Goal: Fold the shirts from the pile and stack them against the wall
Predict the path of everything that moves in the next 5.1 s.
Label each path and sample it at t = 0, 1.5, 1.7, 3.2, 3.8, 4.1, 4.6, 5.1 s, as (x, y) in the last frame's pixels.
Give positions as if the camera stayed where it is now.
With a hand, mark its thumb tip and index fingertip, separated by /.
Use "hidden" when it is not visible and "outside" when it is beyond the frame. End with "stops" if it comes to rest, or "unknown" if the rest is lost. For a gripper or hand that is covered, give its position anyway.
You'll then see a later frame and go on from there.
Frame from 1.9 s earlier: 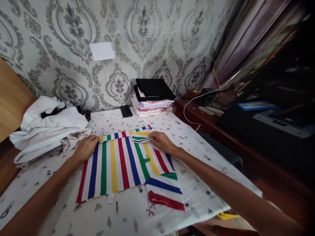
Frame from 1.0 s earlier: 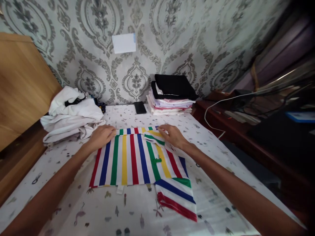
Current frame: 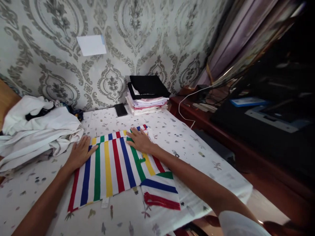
multicolored striped shirt: (120, 165) (116, 164) (117, 163) (119, 153) stops
left hand: (95, 147)/(89, 138) (81, 161)/(79, 149) (75, 180)/(79, 162) (88, 163)/(86, 161) (87, 164)/(85, 159) (87, 163)/(84, 159) (88, 165)/(84, 160) (86, 168)/(83, 164)
right hand: (126, 141)/(126, 132) (144, 167)/(138, 152) (172, 189)/(159, 175) (148, 140)/(143, 140) (157, 130)/(153, 132) (156, 148)/(162, 150) (156, 148)/(158, 147) (158, 153)/(158, 147)

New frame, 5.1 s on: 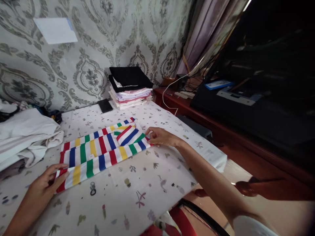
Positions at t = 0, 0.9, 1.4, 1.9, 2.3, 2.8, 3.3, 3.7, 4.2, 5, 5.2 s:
left hand: (69, 171)/(66, 168) (75, 155)/(77, 149) (68, 151)/(72, 150) (67, 150)/(71, 149) (65, 149)/(70, 149) (62, 150)/(69, 149) (61, 148)/(67, 147) (62, 149)/(67, 150) (64, 151)/(69, 151) (65, 154)/(69, 155) (64, 150)/(66, 155)
right hand: (147, 142)/(146, 136) (136, 121)/(135, 124) (132, 125)/(134, 126) (128, 114)/(128, 115) (123, 116)/(123, 112) (132, 127)/(129, 125) (131, 122)/(130, 118) (129, 123)/(130, 120) (127, 127)/(129, 127) (122, 128)/(125, 120) (123, 128)/(127, 121)

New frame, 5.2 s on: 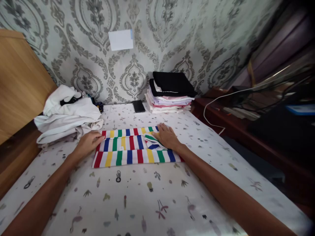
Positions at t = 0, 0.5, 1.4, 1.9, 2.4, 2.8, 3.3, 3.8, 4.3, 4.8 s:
multicolored striped shirt: (135, 147) (134, 148) (135, 148) (135, 149) (135, 148) (135, 146) (134, 146) (149, 145) stops
left hand: (104, 136)/(103, 140) (117, 139)/(116, 131) (107, 145)/(110, 140) (113, 144)/(112, 135) (113, 143)/(111, 135) (100, 131)/(102, 130) (102, 134)/(100, 133) (131, 123)/(130, 121) (140, 128)/(139, 126) (144, 142)/(145, 134)
right hand: (152, 132)/(157, 126) (148, 135)/(151, 128) (146, 148)/(143, 137) (156, 132)/(158, 126) (166, 144)/(166, 135) (130, 162)/(130, 157) (102, 162)/(98, 161) (136, 156)/(138, 152) (145, 162)/(143, 157) (146, 145)/(143, 141)

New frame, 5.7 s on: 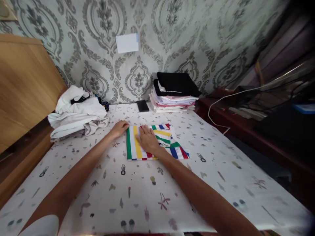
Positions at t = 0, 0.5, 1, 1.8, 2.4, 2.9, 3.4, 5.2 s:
multicolored striped shirt: (154, 142) (154, 142) (153, 143) (153, 143) (153, 143) (153, 142) (153, 143) (166, 141)
left hand: (128, 126)/(129, 127) (134, 126)/(131, 126) (127, 124)/(127, 123) (127, 173)/(140, 161) (119, 171)/(128, 162) (113, 170)/(127, 159) (128, 133)/(125, 133) (173, 134)/(169, 126)
right hand: (137, 134)/(139, 127) (134, 136)/(140, 127) (134, 136)/(139, 128) (134, 137)/(139, 128) (134, 136)/(139, 128) (134, 137)/(140, 128) (141, 127)/(140, 124) unknown

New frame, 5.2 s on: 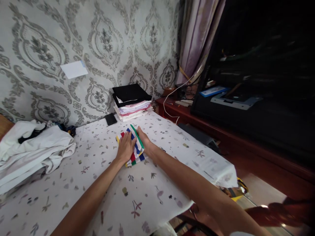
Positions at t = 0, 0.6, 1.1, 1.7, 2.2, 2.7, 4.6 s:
multicolored striped shirt: (131, 147) (130, 146) (133, 149) (134, 144) (135, 147) (127, 148) (129, 91)
left hand: (135, 138)/(132, 132) (135, 144)/(135, 136) (135, 135)/(133, 130) (154, 155)/(150, 143) (120, 145)/(116, 143) (123, 144)/(125, 142) (78, 151)/(82, 147)

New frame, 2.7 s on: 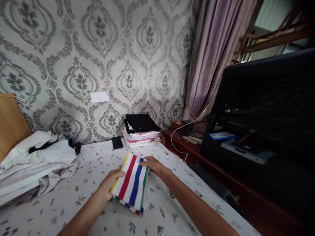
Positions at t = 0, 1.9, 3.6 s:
multicolored striped shirt: (131, 182) (137, 120) (130, 120)
white T-shirt with plaid letters: (36, 170) (36, 170) (91, 165)
left hand: (128, 175)/(129, 173) (77, 172)/(82, 168) (72, 161)/(78, 155)

